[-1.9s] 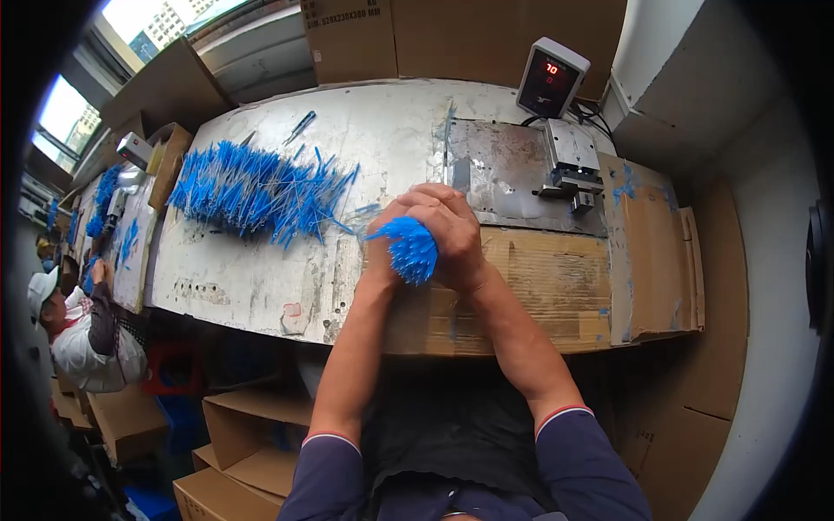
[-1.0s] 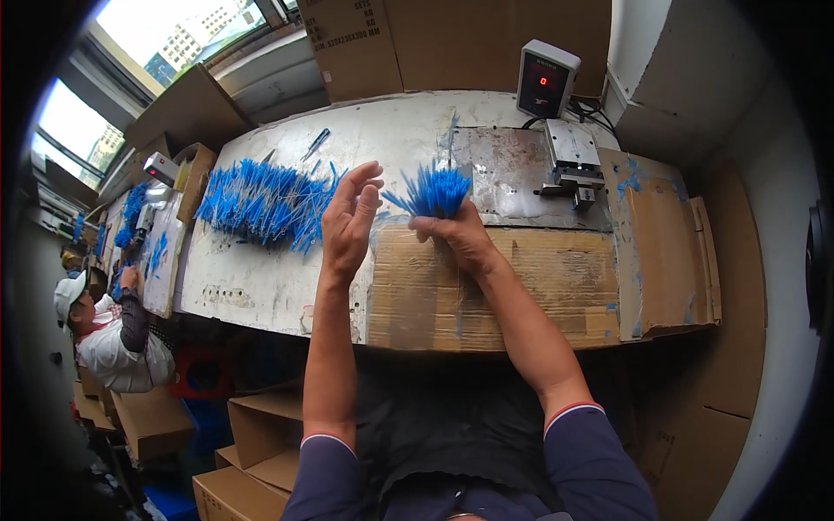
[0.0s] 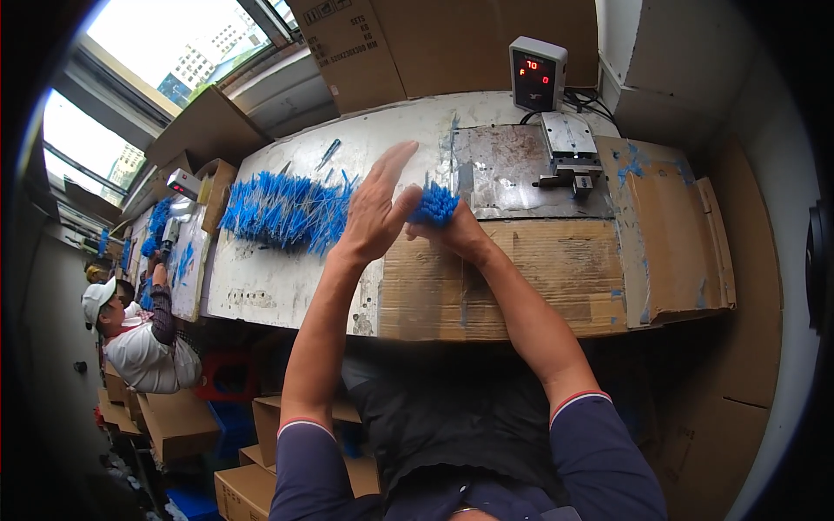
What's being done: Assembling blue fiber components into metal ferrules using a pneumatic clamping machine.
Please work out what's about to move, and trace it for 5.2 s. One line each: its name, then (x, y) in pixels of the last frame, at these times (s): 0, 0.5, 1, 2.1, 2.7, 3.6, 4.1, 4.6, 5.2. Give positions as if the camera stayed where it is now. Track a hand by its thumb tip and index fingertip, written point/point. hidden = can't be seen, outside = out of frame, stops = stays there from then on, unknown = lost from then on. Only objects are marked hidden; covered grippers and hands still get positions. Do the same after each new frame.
bundle of blue-tipped wire brushes: (434, 208) (434, 204) (444, 192) (454, 191) stops
left hand: (422, 191)/(411, 146) (370, 169)/(376, 139) (366, 226)/(365, 220) (366, 212)/(358, 209) (375, 206)/(370, 206) (330, 224)/(322, 220) (341, 219)/(324, 213) (326, 223)/(322, 220) (347, 190)/(345, 186)
right hand: (412, 227)/(413, 219) (414, 216)/(413, 207) (423, 207)/(425, 202) (430, 201)/(434, 199) stops

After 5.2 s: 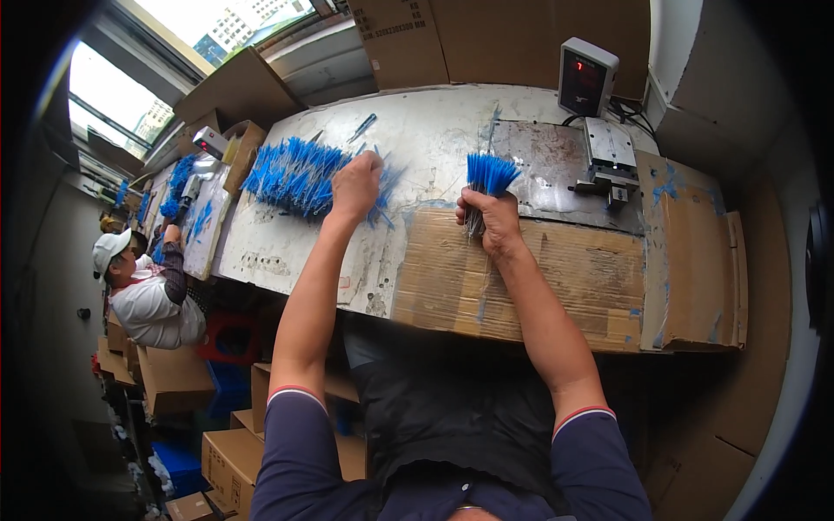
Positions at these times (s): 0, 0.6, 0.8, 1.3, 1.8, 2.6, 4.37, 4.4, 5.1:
bundle of blue-tipped wire brushes: (489, 182) (491, 181) (478, 186) (487, 181) (486, 183) (485, 183) (487, 187) (492, 188) (507, 172)
small bunch of blue-tipped wire brushes: hidden hidden (445, 188) hidden hidden hidden (407, 174) (409, 175) (415, 189)
left hand: (378, 166)/(376, 162) (410, 190)/(424, 183) (439, 215)/(454, 202) (384, 217)/(386, 209) (372, 200)/(360, 192) (339, 186)/(333, 185) (410, 177)/(411, 174) (415, 181)/(416, 177) (417, 196)/(418, 193)
right hand: (464, 190)/(465, 192) (469, 188)/(467, 190) (459, 195)/(455, 196) (463, 192)/(463, 190) (463, 194)/(462, 190) (464, 194)/(463, 193) (467, 189)/(459, 187) (469, 188)/(461, 186) (481, 182)/(482, 173)

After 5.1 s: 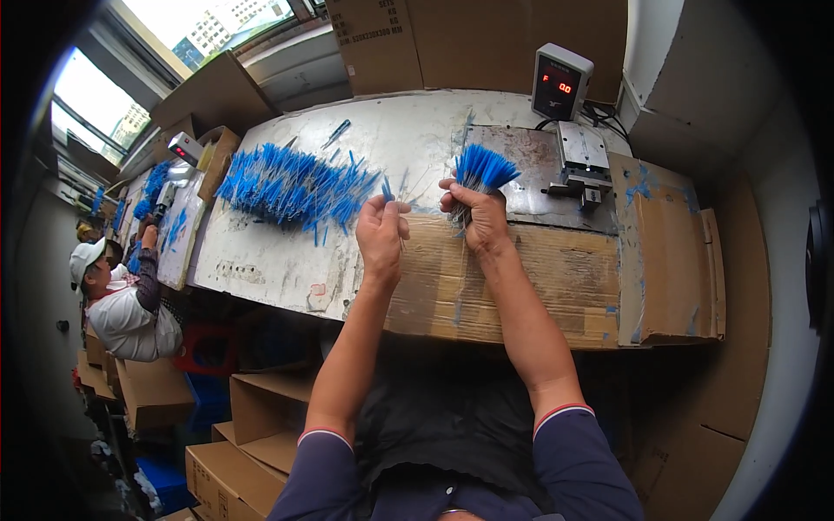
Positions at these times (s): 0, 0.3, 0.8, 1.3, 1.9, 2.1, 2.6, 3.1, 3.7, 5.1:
bundle of blue-tipped wire brushes: (480, 176) (462, 183) (479, 179) (477, 181) (505, 182) (493, 187) (472, 185) (418, 207) (450, 192) (465, 185)
small bunch of blue-tipped wire brushes: (388, 194) (396, 192) (396, 192) (423, 200) (404, 205) (392, 199) (386, 200) (382, 192) (409, 202) (401, 199)
left hand: (391, 201)/(392, 198) (401, 199)/(401, 196) (402, 200)/(402, 196) (426, 211)/(427, 208) (409, 208)/(415, 206) (395, 198)/(399, 195) (390, 202)/(389, 199) (387, 200)/(387, 196) (411, 211)/(418, 209) (403, 205)/(401, 201)
right hand: (454, 186)/(455, 177) (436, 194)/(435, 187) (450, 184)/(450, 180) (442, 192)/(447, 188) (473, 180)/(481, 177) (459, 187)/(465, 184) (441, 196)/(445, 194) (415, 217)/(419, 214) (427, 200)/(424, 207) (438, 194)/(440, 188)

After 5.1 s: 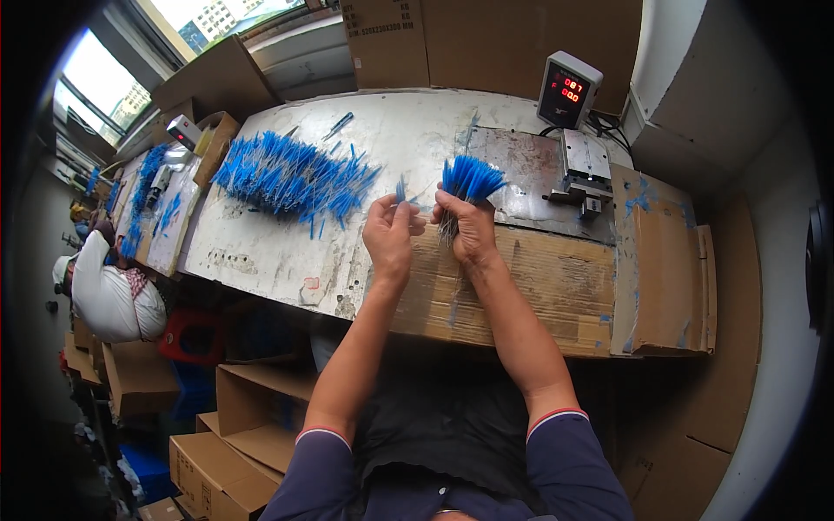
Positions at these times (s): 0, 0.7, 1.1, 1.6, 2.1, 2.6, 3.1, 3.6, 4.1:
bundle of blue-tipped wire brushes: (468, 186) (457, 189) (442, 197) (447, 195) (461, 194) (483, 178) (479, 178) (477, 176) (486, 179)
single thin wire brush: hidden hidden hidden (409, 200) (422, 204) (390, 224) (360, 243) (333, 262) hidden
left hand: (404, 202)/(401, 198) (422, 209)/(420, 189) (410, 187)/(413, 186) (388, 173)/(388, 175) (381, 205)/(384, 204) (406, 217)/(407, 217) (399, 206)/(394, 203) (337, 276)/(343, 279) (238, 332)/(234, 334)
right hand: (440, 193)/(442, 187) (435, 204)/(434, 190) (425, 215)/(418, 203) (423, 209)/(421, 202) (436, 200)/(428, 195) (452, 190)/(455, 181) (447, 187)/(452, 179) (454, 187)/(457, 181) (464, 186)/(464, 181)

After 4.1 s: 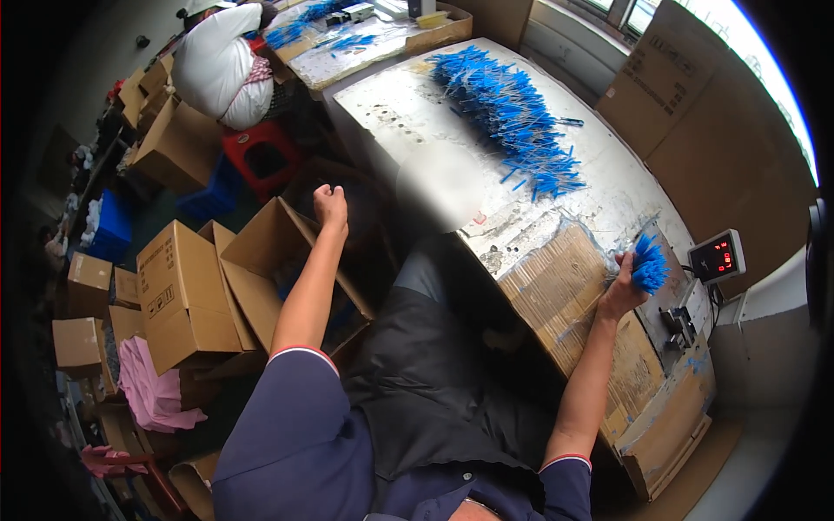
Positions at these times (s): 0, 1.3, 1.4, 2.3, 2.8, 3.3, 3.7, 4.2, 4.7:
bundle of blue-tipped wire brushes: (646, 264) (654, 298) (646, 298) (632, 324) (648, 335) (658, 351) (661, 357) (657, 348) (660, 349)
left hand: (338, 186)/(330, 184) (529, 256)/(535, 248) (542, 251)/(548, 242) (575, 279)/(574, 270) (639, 321)/(641, 310) (660, 337)/(660, 332) (662, 327)/(662, 323) (656, 330)/(668, 318) (646, 344)/(651, 343)
right hand: (631, 255)/(632, 251) (672, 313)/(670, 310) (663, 307)/(662, 305) (611, 321)/(615, 317) (629, 333)/(633, 321) (648, 347)/(653, 333) (649, 351)/(658, 333) (637, 347)/(644, 334) (638, 346)/(647, 335)

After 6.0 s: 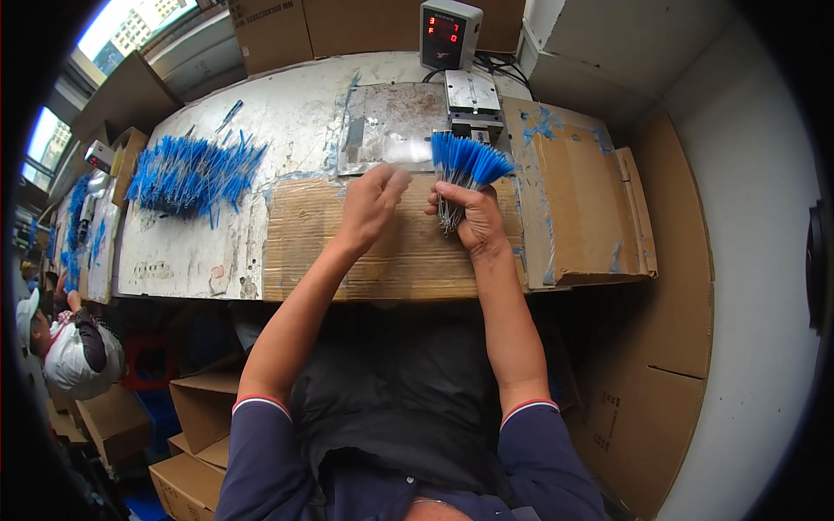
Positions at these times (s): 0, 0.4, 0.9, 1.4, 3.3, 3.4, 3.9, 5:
bundle of blue-tipped wire brushes: (465, 169) (464, 174) (470, 173) (501, 175) (508, 165) (511, 166) (496, 161) (505, 156)
single blue-tipped wire brush: hidden (421, 155) (432, 152) (447, 133) (452, 133) (456, 133) (472, 128) (445, 106)
left hand: (405, 176)/(402, 181) (429, 167)/(432, 171) (436, 166)/(437, 160) (438, 142)/(437, 141) (440, 145)/(439, 143) (439, 148)/(440, 146) (451, 139)/(449, 136) (425, 128)/(422, 125)
right hand: (442, 185)/(442, 175) (439, 189)/(434, 172) (442, 186)/(443, 169) (470, 188)/(474, 189) (485, 173)/(488, 174) (485, 172)/(489, 173) (472, 170)/(474, 170) (478, 163)/(484, 161)

